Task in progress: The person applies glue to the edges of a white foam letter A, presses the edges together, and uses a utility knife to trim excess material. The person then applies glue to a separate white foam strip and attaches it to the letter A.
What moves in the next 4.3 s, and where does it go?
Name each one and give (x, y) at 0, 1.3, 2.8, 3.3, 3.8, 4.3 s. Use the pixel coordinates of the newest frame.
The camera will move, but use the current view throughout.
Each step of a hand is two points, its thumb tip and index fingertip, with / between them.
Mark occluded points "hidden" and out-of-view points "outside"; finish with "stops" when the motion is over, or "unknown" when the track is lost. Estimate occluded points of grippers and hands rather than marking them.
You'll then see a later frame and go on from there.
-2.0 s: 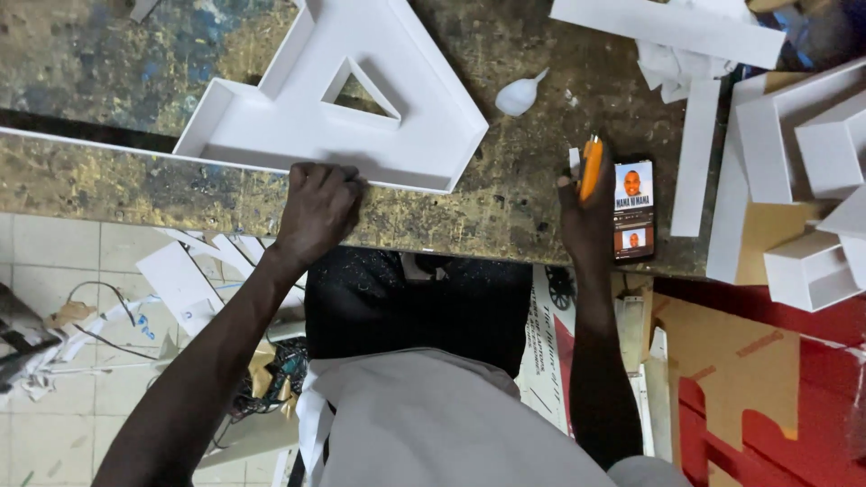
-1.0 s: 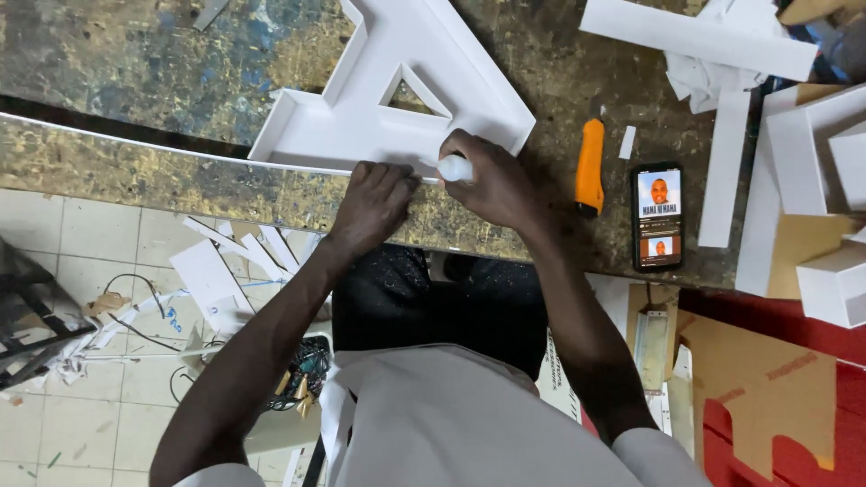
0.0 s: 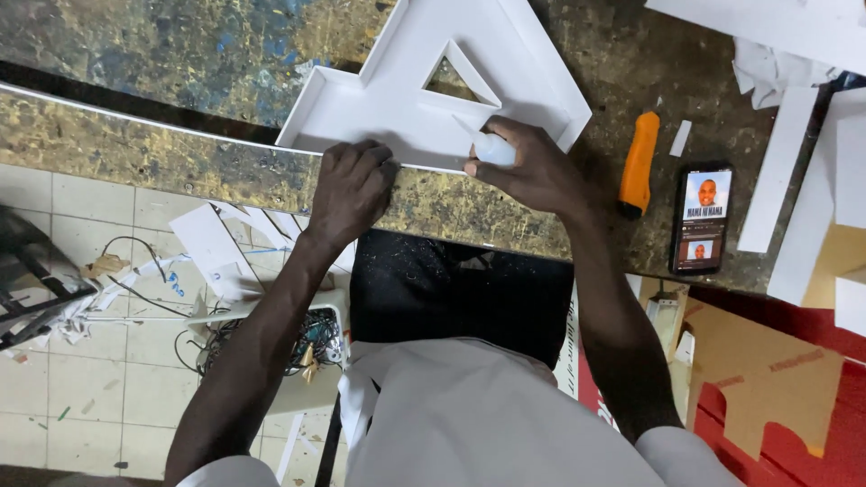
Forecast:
small translucent glue bottle: (492, 149) (485, 151) (457, 107) (480, 108) (477, 108) (548, 128)
long white foam strip: (257, 145) (260, 145) (277, 146) (285, 143) (284, 145) (276, 148)
left hand: (394, 172)/(396, 167) (404, 170)/(403, 173) (409, 183)/(407, 180) (409, 175)/(404, 181) (411, 182)/(405, 183) (404, 178)/(401, 177)
right hand: (468, 163)/(469, 147) (466, 170)/(461, 147) (433, 118)/(445, 102) (456, 117)/(468, 104) (452, 117)/(466, 105) (526, 133)/(541, 130)

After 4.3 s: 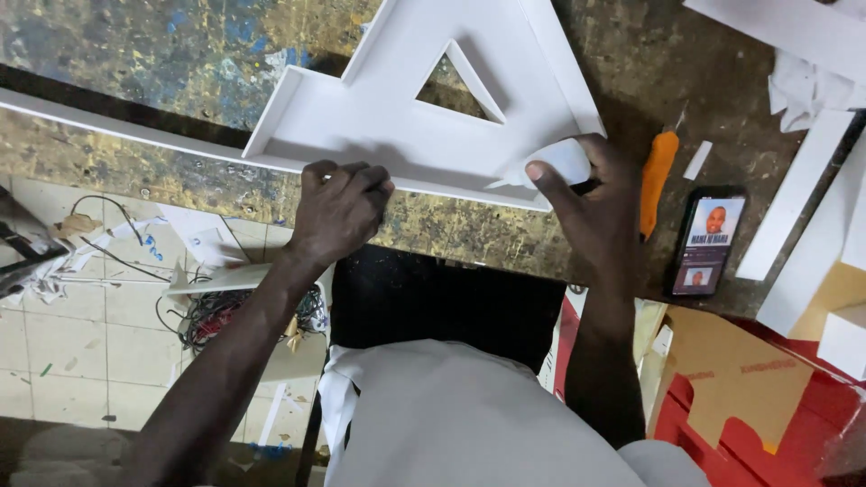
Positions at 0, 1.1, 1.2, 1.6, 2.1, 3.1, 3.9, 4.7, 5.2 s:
white foam letter A: (447, 92) (434, 102) (434, 101) (435, 102) (435, 107) (433, 109) (432, 106) (440, 95) (442, 94)
small translucent glue bottle: (556, 164) (472, 181) (471, 181) (471, 184) (473, 185) (464, 181) (443, 179) (427, 168) (427, 168)
long white foam strip: (244, 158) (223, 163) (222, 164) (231, 163) (219, 166) (214, 163) (217, 164) (217, 161) (220, 157)
left hand: (391, 194)/(388, 191) (391, 187)/(389, 187) (391, 186)/(390, 185) (383, 191)/(386, 186) (334, 182)/(335, 176) (341, 182)/(333, 186) stops
right hand: (530, 165)/(547, 159) (459, 196)/(459, 164) (459, 195)/(457, 161) (455, 202)/(452, 166) (459, 202)/(456, 166) (455, 196)/(444, 168) (431, 196)/(429, 172) (411, 194)/(413, 168) (413, 193)/(418, 173)

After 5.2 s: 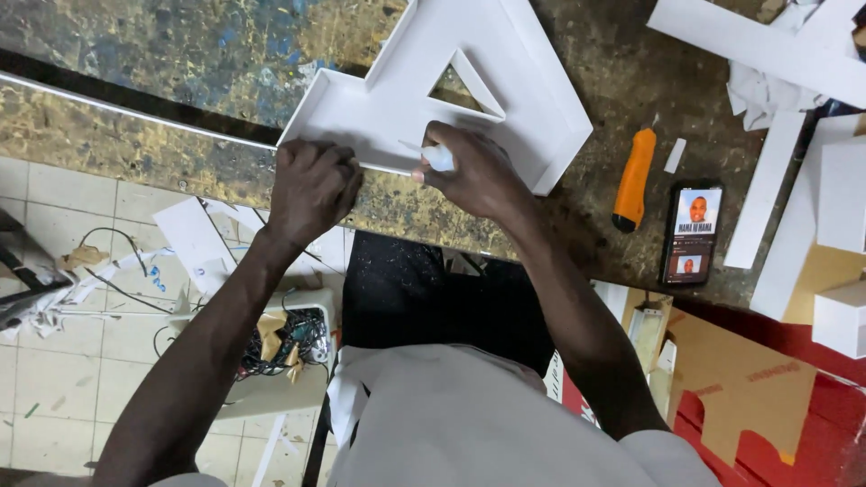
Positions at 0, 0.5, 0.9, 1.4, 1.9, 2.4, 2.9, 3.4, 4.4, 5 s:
white foam letter A: (449, 92) (449, 92) (456, 98) (503, 105) (500, 104) (499, 105) (501, 104) (502, 102) (502, 97) (500, 93)
small translucent glue bottle: (437, 157) (449, 166) (463, 166) (505, 177) (497, 171) (501, 171) (502, 168) (501, 149) (454, 116) (427, 118)
long white foam strip: (257, 145) (247, 145) (256, 151) (292, 161) (294, 160) (286, 159) stops
left hand: (362, 167)/(354, 174) (363, 168)/(355, 174) (373, 173)/(364, 177) (415, 183)/(407, 190) (412, 187)/(408, 188) (385, 185)/(394, 177) (385, 184)/(390, 178) (388, 177)/(388, 179) (389, 187)/(393, 181) (389, 186)/(392, 179)
right hand: (424, 180)/(429, 162) (413, 171)/(437, 157) (420, 175)/(453, 157) (468, 184)/(495, 169) (476, 189)/(487, 178) (473, 185)/(488, 175) (469, 180)/(481, 169) (490, 174)/(481, 131) (435, 128)/(442, 102) (414, 126)/(426, 98)

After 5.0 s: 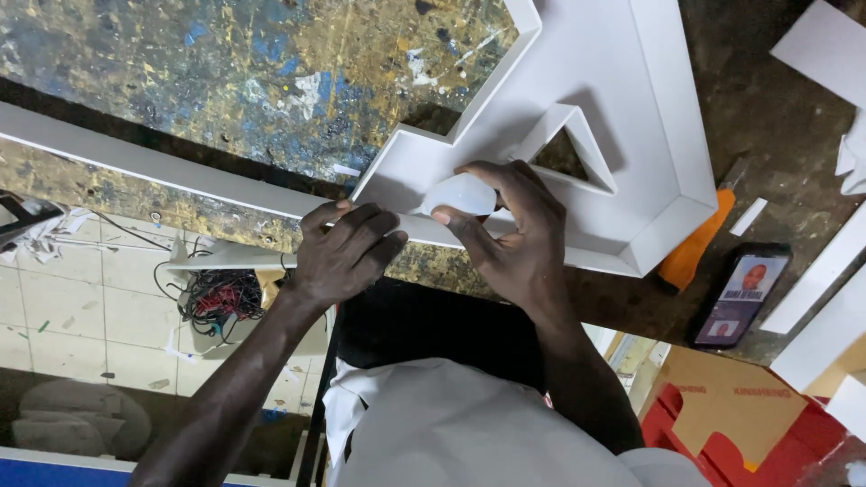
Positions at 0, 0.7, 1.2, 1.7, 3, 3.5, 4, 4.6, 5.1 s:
white foam letter A: (555, 142) (555, 144) (553, 147) (557, 168) (554, 178) (549, 175) (549, 170) (546, 184) (547, 180)
small translucent glue bottle: (459, 198) (495, 212) (589, 227) (544, 264) (491, 239) (471, 229) stops
long white foam strip: (277, 200) (285, 202) (278, 199) (245, 201) (254, 209) (250, 205) (251, 202) (230, 208) (235, 206)
left hand: (401, 241)/(405, 235) (403, 242)/(406, 234) (399, 241)/(404, 225) (375, 222)/(385, 214) (380, 222)/(374, 228) (380, 219)/(377, 229) (381, 225)/(381, 225) (332, 222)/(327, 221) (347, 219)/(369, 215)
right hand: (440, 208)/(460, 168) (472, 225)/(497, 185) (575, 237)/(610, 207) (510, 273)/(529, 238) (460, 249)/(467, 233) (446, 245)/(444, 229) (438, 242)/(434, 232) stops

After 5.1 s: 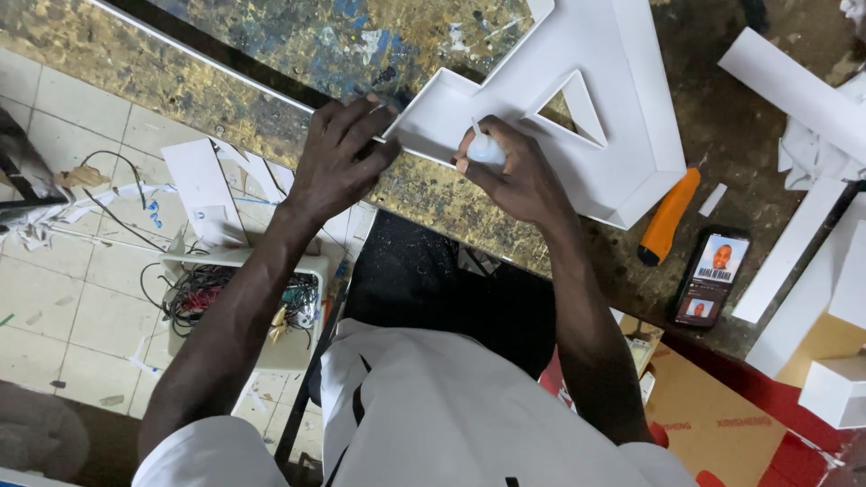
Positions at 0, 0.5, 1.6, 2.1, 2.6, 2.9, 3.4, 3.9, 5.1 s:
small translucent glue bottle: (486, 149) (487, 149) (508, 126) (464, 138) (450, 132) (456, 135) (461, 126) (492, 135) (467, 146)
left hand: (383, 142)/(402, 140) (391, 151)/(404, 148) (390, 149)/(392, 145) (390, 152)/(379, 157) (392, 148)/(385, 155) (393, 146)/(386, 152) (393, 143)/(383, 154) (391, 147)/(381, 157) (380, 167)/(379, 156)
right hand: (462, 164)/(458, 156) (457, 162)/(456, 151) (487, 137)/(491, 78) (453, 127)/(455, 101) (439, 116)/(443, 96) (444, 117)/(451, 99) (450, 106)/(459, 65) (479, 117)/(489, 74) (457, 133)/(472, 99)

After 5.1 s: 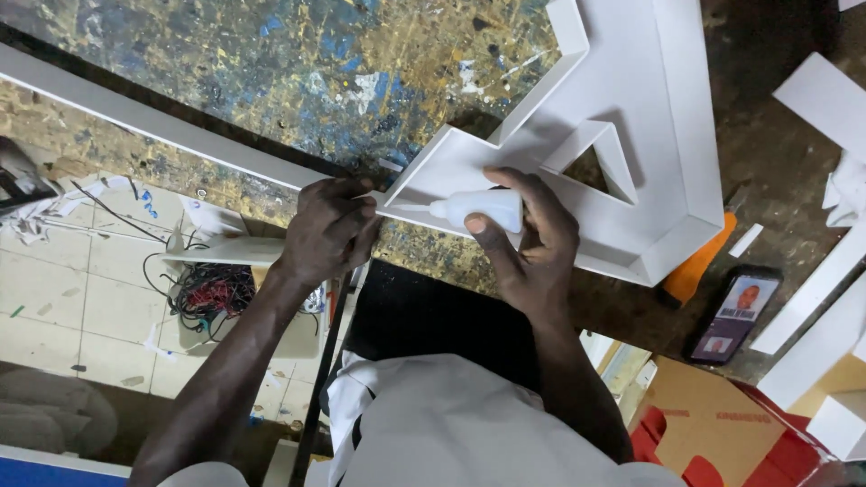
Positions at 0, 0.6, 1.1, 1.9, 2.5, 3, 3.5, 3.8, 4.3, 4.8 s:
white foam letter A: (575, 157) (575, 158) (582, 156) (590, 167) (602, 164) (605, 175) (599, 174) (597, 177) (660, 160) (694, 160)
orange utility knife: (700, 260) (700, 260) (700, 260) (700, 260) (700, 260) (724, 250) (519, 179) (424, 120) (467, 130) (503, 149)
small translucent glue bottle: (482, 210) (433, 227) (463, 200) (747, 363) (842, 357) (816, 367) stops
long white foam strip: (291, 174) (291, 171) (292, 169) (297, 176) (310, 204) (309, 203) (290, 196) (268, 174) (323, 213) (359, 233)
left hand: (383, 213)/(383, 209) (373, 218)/(388, 200) (368, 217)/(385, 198) (389, 209)/(400, 195) (391, 216)/(402, 205) (400, 219)/(414, 205) (396, 214)/(396, 206) (389, 201)/(393, 192) (445, 236)/(449, 228) (473, 251)/(472, 242)
right hand: (474, 222)/(490, 175) (447, 222)/(465, 181) (449, 216)/(466, 173) (578, 267)/(599, 222) (644, 208)/(706, 175) (691, 271)/(771, 258) (515, 215)/(557, 165) (422, 144)/(436, 106) (460, 154)/(473, 116) (505, 164)/(518, 141)

